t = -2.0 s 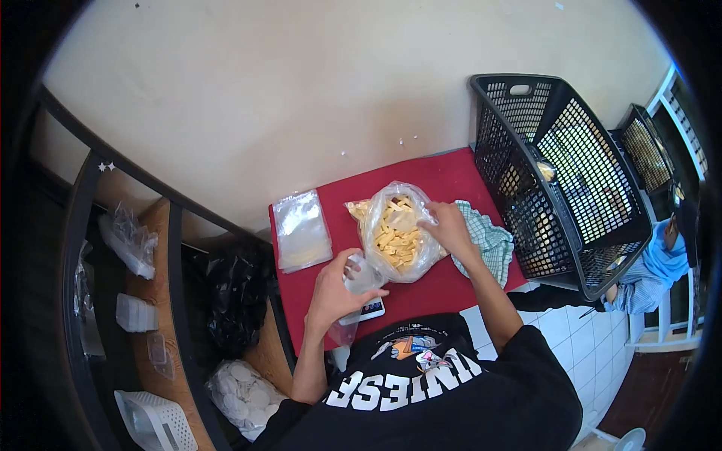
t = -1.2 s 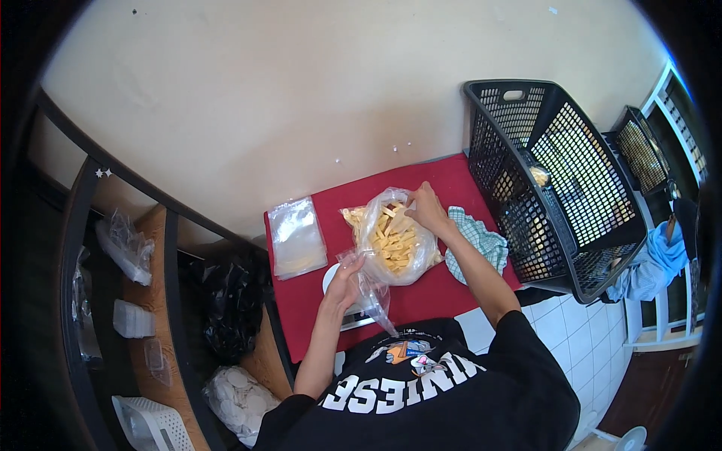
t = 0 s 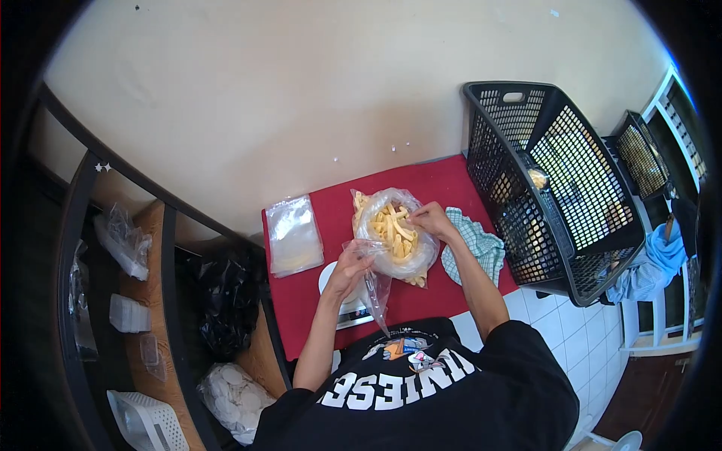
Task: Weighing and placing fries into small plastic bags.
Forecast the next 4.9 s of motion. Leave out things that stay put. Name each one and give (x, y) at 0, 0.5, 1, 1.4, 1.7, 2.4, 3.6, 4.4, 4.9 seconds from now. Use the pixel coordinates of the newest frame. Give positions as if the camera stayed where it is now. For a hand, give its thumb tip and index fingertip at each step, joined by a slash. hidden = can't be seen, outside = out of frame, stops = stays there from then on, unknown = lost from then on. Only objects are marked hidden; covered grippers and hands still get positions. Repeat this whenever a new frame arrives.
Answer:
small clear zip bag: (375, 286) (346, 258) (364, 238) (368, 235) (347, 260) (354, 274) (352, 265) (340, 268) (360, 266)
clear plastic scoop: (403, 223) (404, 218) (393, 213) (371, 202) (376, 191) (403, 206) (389, 227) (407, 219) (402, 214)
left hand: (371, 258)/(371, 242) (366, 267)/(338, 241) (381, 246)/(357, 215) (392, 238)/(357, 209) (365, 243)/(338, 224) (347, 242)/(351, 236) (354, 240)/(355, 229) (363, 253)/(344, 233) (353, 238)/(357, 228)
right hand: (407, 221)/(408, 219) (414, 215)/(414, 216) (403, 197)/(405, 194) (368, 203)/(366, 180) (397, 179)/(397, 175) (418, 191)/(419, 191) (395, 221)/(395, 221) (424, 198)/(424, 198) (411, 193)/(408, 191)

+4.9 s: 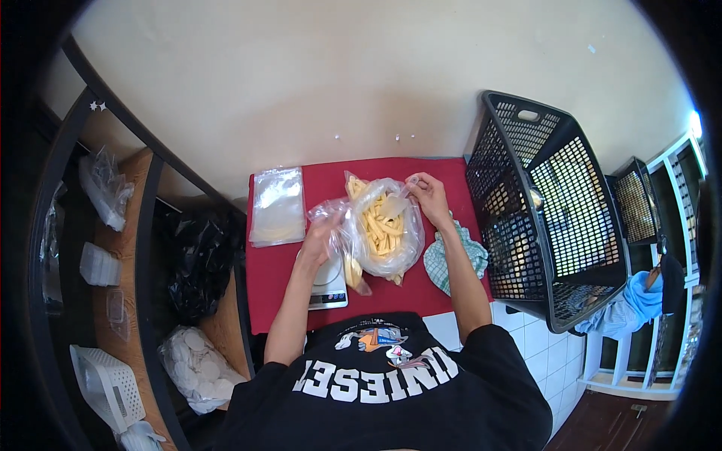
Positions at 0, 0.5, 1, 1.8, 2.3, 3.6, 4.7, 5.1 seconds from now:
small clear zip bag: (343, 248) (349, 276) (351, 274) (352, 272) (333, 242) (350, 217) (339, 227) (349, 235)
large plastic bag of fries: (382, 229) (382, 229) (385, 242) (389, 237) (393, 241) stops
clear plastic scoop: (395, 204) (388, 222) (394, 233) (385, 241) (414, 219) (354, 188) (418, 231) (400, 226)
left hand: (342, 219)/(347, 208) (357, 249)/(359, 234) (355, 245)/(359, 228) (359, 244)/(358, 225) (347, 241)/(328, 214) (376, 207)/(365, 164) (342, 195)/(353, 194) (356, 199)/(367, 200)
right hand: (408, 185)/(406, 182) (387, 201)/(385, 201) (398, 223)/(396, 222) (392, 235)/(391, 235) (430, 209)/(427, 211) (366, 180)/(360, 176) (440, 225)/(439, 225) (417, 219)/(416, 218)

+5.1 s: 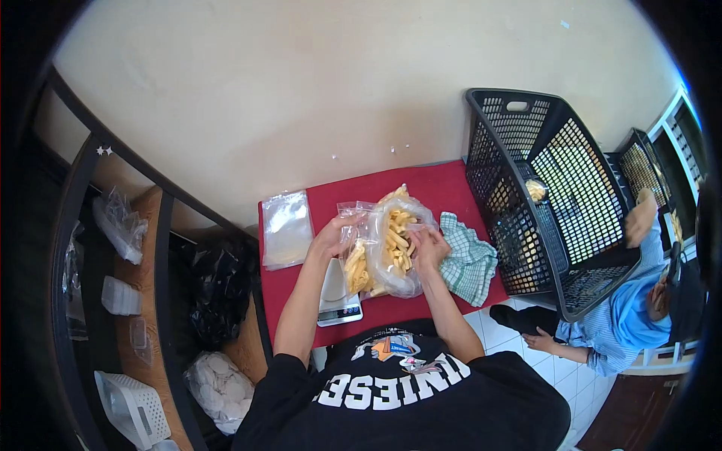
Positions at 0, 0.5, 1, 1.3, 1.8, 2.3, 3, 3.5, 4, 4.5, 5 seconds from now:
small clear zip bag: (355, 250) (349, 251) (361, 220) (368, 236) (329, 220) (335, 224) (344, 227) (355, 232) (360, 242) (357, 242) (346, 221)
large plastic bag of fries: (397, 245) (397, 245) (397, 245) (397, 245) (397, 245) (397, 245) (397, 245) (393, 249) (389, 281) stops
clear plastic scoop: (406, 236) (404, 232) (418, 183) (369, 223) (414, 213) (401, 224) (415, 214) (403, 240) (399, 263) (400, 272) (416, 238)
left hand: (358, 215)/(369, 214) (353, 226)/(360, 215) (373, 231)/(350, 197) (390, 235)/(373, 204) (331, 211)/(312, 200) (345, 222)/(319, 206) (354, 230)/(340, 217) (365, 233)/(353, 221) (373, 243)/(356, 232) (373, 244)/(354, 230) (364, 225)/(337, 204)
right hand: (422, 227)/(421, 226) (427, 227)/(425, 226) (457, 167)/(453, 168) (373, 221)/(371, 214) (433, 196)/(432, 193) (416, 225)/(414, 218) (434, 202)/(432, 200) (411, 221)/(409, 221) (401, 252)/(398, 251) (403, 267)/(398, 267) (442, 220)/(438, 219)

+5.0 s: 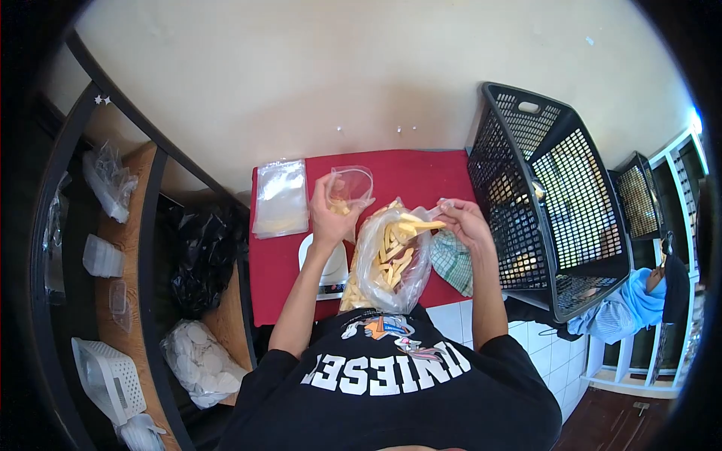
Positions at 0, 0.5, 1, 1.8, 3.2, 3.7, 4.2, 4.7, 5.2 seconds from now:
small clear zip bag: (347, 194) (369, 207) (359, 208) (336, 229) (335, 235) (335, 236) (355, 214) (338, 214) (287, 234)
clear plastic scoop: (414, 221) (370, 208) (345, 193) (350, 195) (396, 256) (394, 255) (416, 182) (315, 213) (388, 235)
left hand: (365, 200)/(340, 176) (392, 213)/(369, 180) (374, 208)/(369, 177) (341, 233)/(338, 194) (319, 237)/(336, 199) (323, 240)/(337, 200) (378, 238)/(354, 184) (361, 226)/(332, 188) (300, 224)/(277, 196)
right hand: (442, 206)/(438, 204) (374, 200)/(366, 190) (379, 169)/(376, 158) (396, 160)/(391, 157) (410, 245)/(407, 247) (411, 243)/(407, 246) (462, 170)/(453, 170) (425, 190)/(428, 176) (408, 218)/(407, 217)

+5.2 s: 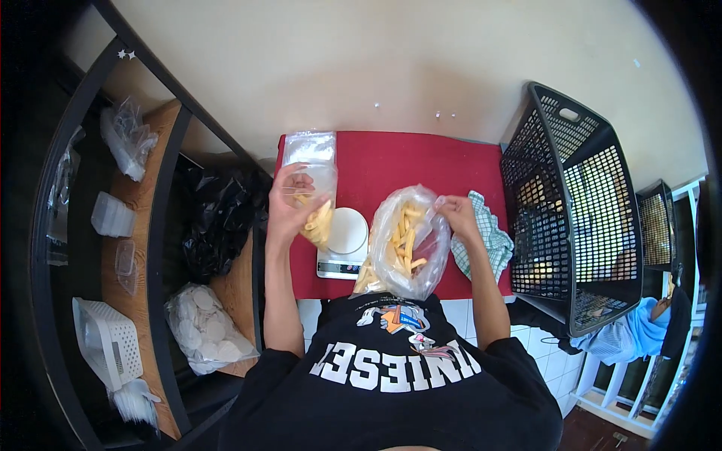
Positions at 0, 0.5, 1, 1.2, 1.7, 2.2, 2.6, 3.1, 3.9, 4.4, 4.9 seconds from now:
small clear zip bag: (316, 209) (347, 220) stops
large plastic bag of fries: (406, 242) (432, 203) stops
clear plastic scoop: (422, 223) (451, 188) (437, 180) stops
long yellow fry: hidden hidden hidden hidden hidden hidden (360, 202) (421, 155) (392, 166) hidden hidden
left hand: (327, 198)/(306, 167) (382, 199)/(335, 167) (280, 174)/(262, 177) (293, 176)/(276, 177) (308, 189)/(295, 187) (358, 230)/(324, 196) (361, 246)/(330, 207) (284, 218)/(275, 216) (299, 217)/(289, 215) (312, 220)/(303, 219) (309, 217)/(300, 217)
right hand: (435, 207)/(434, 206) (471, 177)/(473, 177) (498, 215)/(504, 211) (496, 213)/(499, 211) (483, 214)/(486, 210) (380, 175)/(372, 168) (371, 200)/(359, 192) (437, 158)/(436, 149) (407, 164)/(405, 156) (418, 147)/(418, 139) (430, 194)/(443, 194)

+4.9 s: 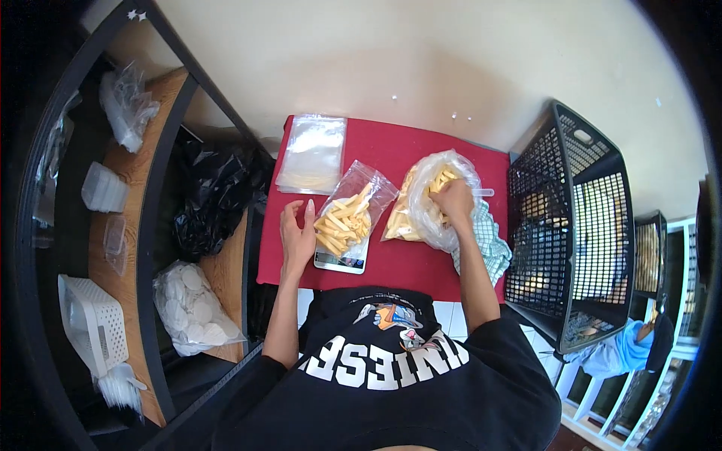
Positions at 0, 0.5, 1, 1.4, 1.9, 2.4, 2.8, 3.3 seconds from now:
small clear zip bag: (351, 212) (351, 212) (351, 212) (351, 212) (351, 212) (346, 210) (359, 175) (415, 218)
left hand: (311, 205)/(300, 204) (305, 207)/(297, 208) (295, 217)/(294, 226) (282, 208)/(283, 216) (286, 205)/(286, 214) (315, 179)/(311, 184) (341, 149)/(346, 143) (360, 139)/(393, 133)
right hand: (434, 194)/(447, 195) (407, 169)/(408, 159) (373, 166)/(357, 162) (401, 139)/(394, 135) (415, 155)/(412, 153) (373, 179)/(373, 170) (378, 176)/(376, 169) (426, 145)/(423, 139)

